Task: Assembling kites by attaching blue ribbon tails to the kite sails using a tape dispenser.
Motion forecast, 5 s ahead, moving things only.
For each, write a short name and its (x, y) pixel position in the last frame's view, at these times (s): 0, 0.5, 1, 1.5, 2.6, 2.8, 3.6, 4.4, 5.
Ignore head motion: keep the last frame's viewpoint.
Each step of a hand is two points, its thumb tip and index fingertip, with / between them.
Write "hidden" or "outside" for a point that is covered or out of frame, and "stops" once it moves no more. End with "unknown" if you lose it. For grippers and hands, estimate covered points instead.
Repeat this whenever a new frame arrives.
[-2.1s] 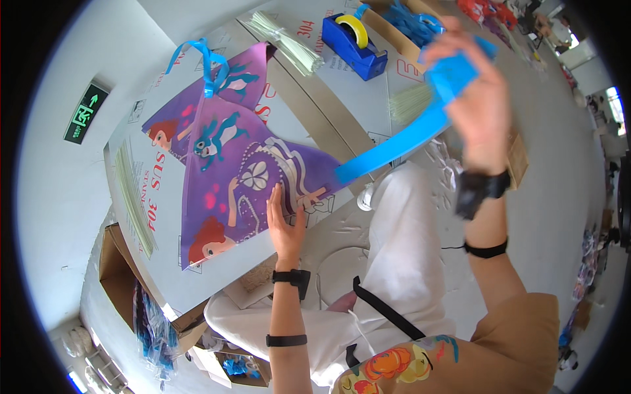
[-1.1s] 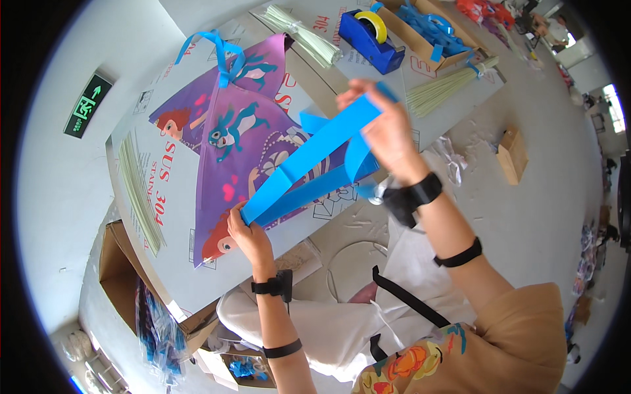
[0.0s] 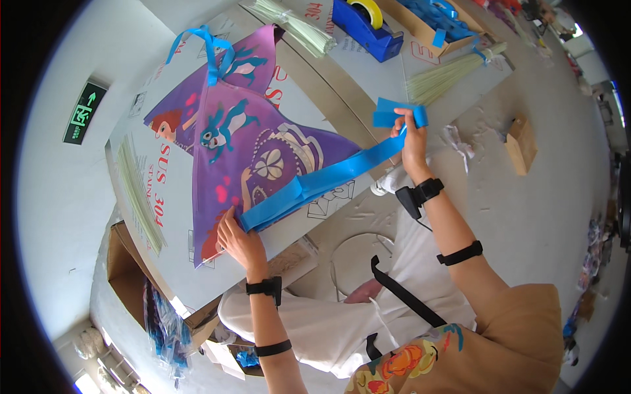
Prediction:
long blue ribbon tail: (325, 180) (332, 177) (332, 173) (344, 168) (342, 172) (347, 170) (311, 188) stops
left hand: (243, 227)/(231, 208) (296, 214)/(281, 176) (284, 211)/(288, 192) (297, 201)/(291, 182) (322, 212)/(314, 187) unknown
right hand: (410, 108)/(396, 111) (408, 106)/(394, 109) (411, 107)/(398, 107) (437, 111)/(421, 108) (439, 106)/(425, 101) (431, 102)/(423, 94) (329, 184)/(304, 164) (313, 202)/(301, 166) (321, 197)/(309, 177)

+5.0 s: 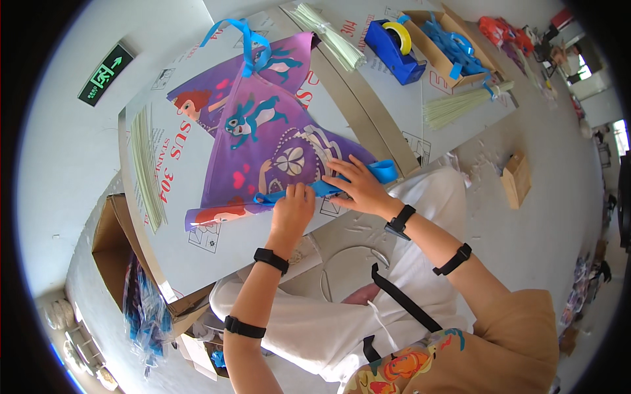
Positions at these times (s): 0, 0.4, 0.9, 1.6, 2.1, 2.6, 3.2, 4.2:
long blue ribbon tail: (323, 186) (323, 187) (322, 181) (322, 181) (377, 153) (379, 139) (390, 128) (397, 133)
left hand: (301, 203)/(304, 188) (302, 206)/(303, 196) (299, 193)/(299, 191) (299, 205)/(302, 184) (295, 201)/(293, 189) (285, 186)/(278, 182) (287, 195)/(280, 196) (282, 199)/(277, 199)
right hand: (332, 199)/(324, 177) (337, 194)/(324, 178) (334, 191)/(326, 177) (340, 187)/(329, 174) (346, 183)/(343, 180) (339, 164)/(341, 159) (350, 154)/(351, 150) (372, 146)/(371, 140)

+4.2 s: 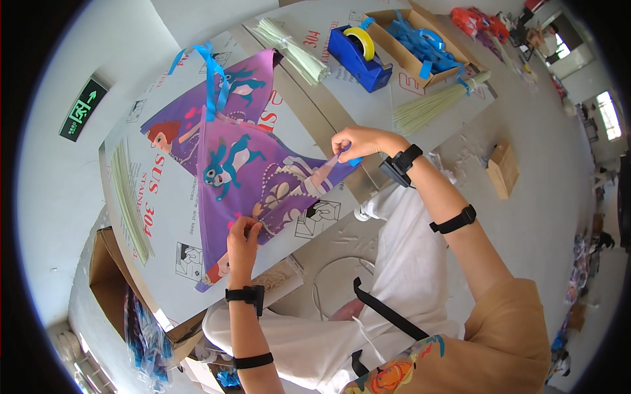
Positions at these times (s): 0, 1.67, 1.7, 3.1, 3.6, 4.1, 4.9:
purple princess kite sail: (254, 183) (248, 190) (249, 189) (242, 188) (249, 184) stops
thin pale fiberglass rod: hidden hidden hidden hidden (405, 107) (368, 132) (286, 192)
left hand: (258, 225)/(254, 226) (221, 254)/(217, 253) (220, 254)/(217, 252) (228, 242)/(208, 244) (232, 242)/(212, 243) (232, 238)/(212, 240) (236, 239)/(216, 241)
right hand: (342, 162)/(341, 155) (283, 205)/(282, 204) (283, 204)/(282, 204) (338, 139)/(333, 138) (401, 115)/(396, 115) (295, 180)/(285, 178) (303, 201)/(293, 194)

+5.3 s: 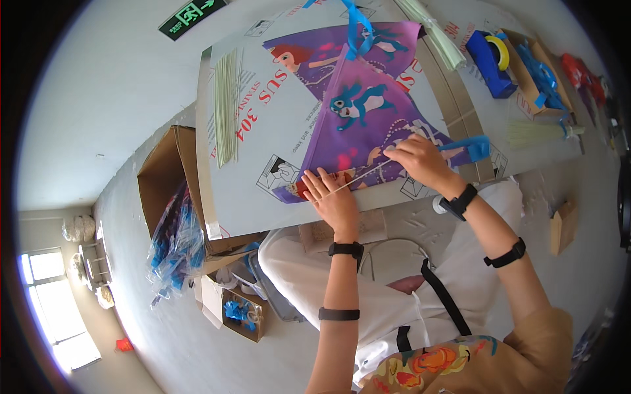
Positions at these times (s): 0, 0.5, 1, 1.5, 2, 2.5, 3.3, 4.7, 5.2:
purple princess kite sail: (363, 131) (366, 132) (361, 133) (358, 134) (362, 136) (356, 139) (354, 142) (371, 140) (366, 138)
thin pale fiberglass rod: (389, 161) (385, 167) (389, 161) (382, 158) (380, 157) (379, 154) (384, 169) (405, 200) (411, 173)
left hand: (340, 174)/(317, 170) (340, 177)/(323, 178) (317, 197)/(308, 190) (273, 193)/(271, 179) (279, 194)/(279, 185) (284, 188)/(281, 179) (277, 212)/(275, 192) (299, 230)/(301, 221) (291, 206)/(292, 203)
right hand: (397, 157)/(389, 153) (401, 168)/(387, 163) (401, 164)/(391, 159) (393, 164)/(390, 157) (398, 162)/(395, 156) (398, 159)/(396, 153) (401, 167)/(398, 165) (415, 198)/(413, 195) (418, 176)/(416, 172)

